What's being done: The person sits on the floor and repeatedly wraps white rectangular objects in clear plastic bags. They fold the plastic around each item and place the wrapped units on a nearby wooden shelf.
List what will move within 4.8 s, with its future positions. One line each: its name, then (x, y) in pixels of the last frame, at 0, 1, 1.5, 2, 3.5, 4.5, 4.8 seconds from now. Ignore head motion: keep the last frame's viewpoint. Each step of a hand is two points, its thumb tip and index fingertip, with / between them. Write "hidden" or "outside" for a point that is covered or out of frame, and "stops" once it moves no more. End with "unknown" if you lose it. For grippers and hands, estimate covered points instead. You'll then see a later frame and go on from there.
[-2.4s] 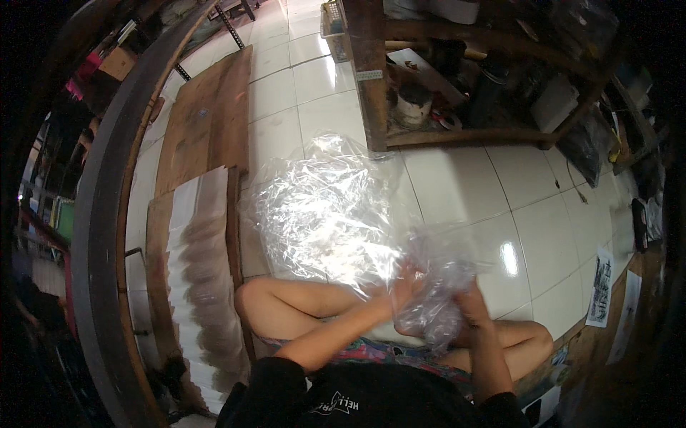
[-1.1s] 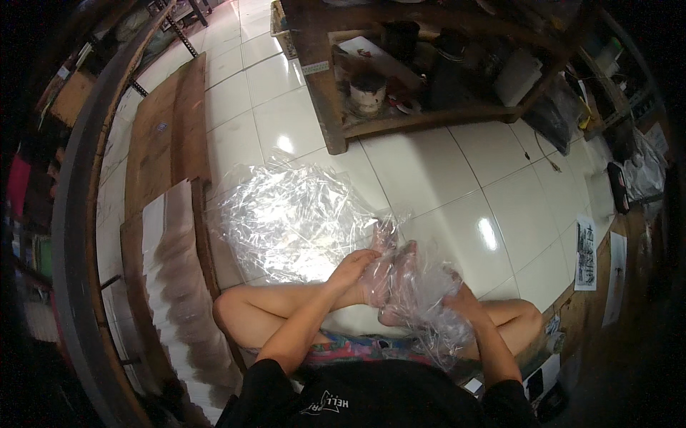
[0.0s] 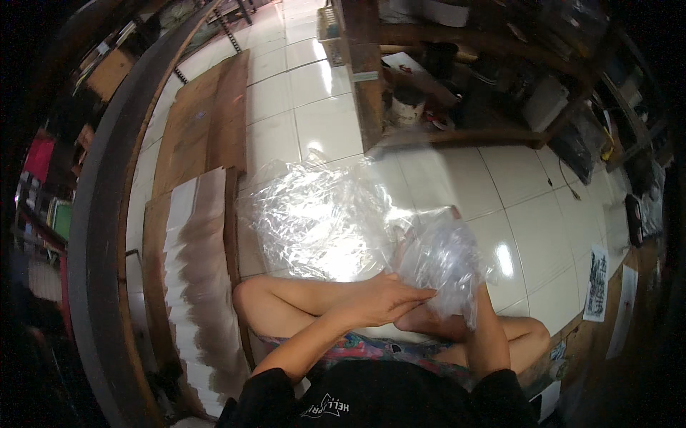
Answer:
clear plastic bag: (442, 267) (426, 311) stops
bunch of clear plastic sheets: (319, 219) (322, 223) (315, 220) (324, 215) (318, 217) (318, 217) (495, 219)
left hand: (419, 302)/(434, 292) (327, 221)/(325, 219) (422, 280)/(430, 263) (363, 228)/(365, 222) (432, 299)/(440, 280) (458, 308)/(470, 298) (363, 233)/(357, 223)
right hand: (436, 264)/(439, 243) (441, 363)/(442, 350) (454, 246)/(458, 218) (499, 244)/(502, 238) (484, 259)/(490, 243) (482, 256)/(485, 242) (536, 259)/(541, 246)

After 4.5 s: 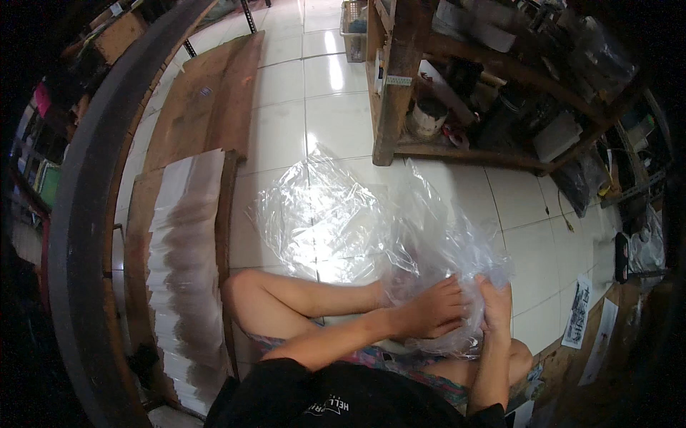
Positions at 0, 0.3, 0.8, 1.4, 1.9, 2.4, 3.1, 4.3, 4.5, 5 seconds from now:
clear plastic bag: (450, 342) (450, 342) (450, 342) (450, 342) (450, 342) (496, 299) (452, 375) (460, 308) (476, 307) (447, 295)
bunch of clear plastic sheets: (322, 216) (500, 243) (451, 231) (528, 227) (499, 205) (598, 304) (447, 253) (423, 272) (435, 272) hidden
left hand: (452, 324)/(464, 316) (360, 237)/(355, 226) (447, 279)/(458, 263) (339, 226)/(337, 213) (497, 274)/(498, 272) (456, 353)/(473, 334) (455, 333)/(460, 330) (442, 305)/(444, 288) (438, 295)/(439, 278) (431, 325)/(439, 309)
right hand: (480, 276)/(484, 263) (529, 284)/(535, 272) (490, 272)/(494, 259) (532, 284)/(540, 272) (505, 259)/(503, 247) (578, 309)/(582, 303) (428, 310)/(426, 301) (416, 303)/(417, 293) (432, 344)/(437, 331) (395, 269)/(396, 255)

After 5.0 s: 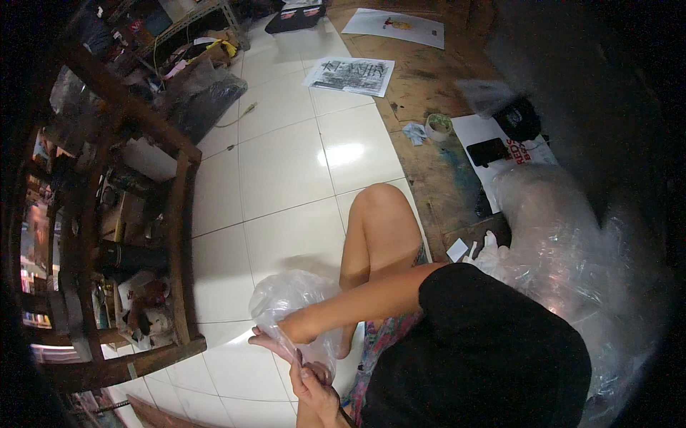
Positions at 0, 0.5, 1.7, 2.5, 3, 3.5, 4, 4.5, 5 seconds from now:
clear plastic bag: (295, 312) (314, 310) (296, 348) (438, 54) (487, 57) hidden hidden hidden hidden
left hand: (302, 368)/(294, 347) (256, 353)/(262, 341) (349, 337)/(350, 332) (273, 364)/(268, 354) (269, 384)/(258, 376) (288, 397)/(270, 397) (307, 388)/(293, 390) (287, 408)/(273, 410) outside
right hand: (285, 348)/(273, 346) (325, 332)/(319, 329) (306, 338)/(291, 323) (451, 60)/(452, 58) (382, 147)/(380, 137) (198, 137)/(185, 115) (298, 401)/(287, 395) (223, 414)/(193, 404) (224, 382)/(182, 378)

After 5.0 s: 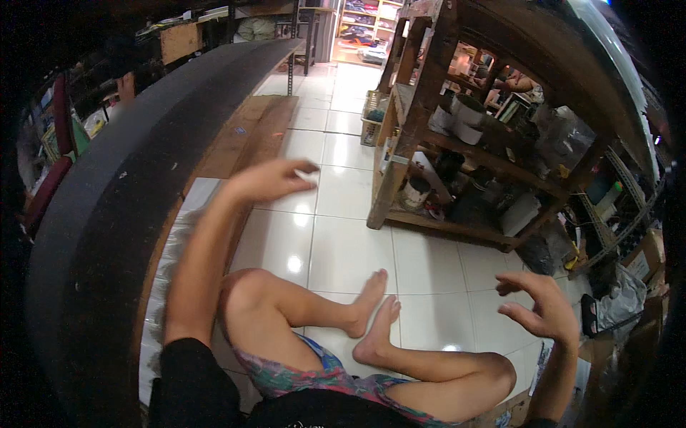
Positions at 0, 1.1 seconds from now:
left hand: (314, 188)/(313, 172) (369, 138)/(370, 145)

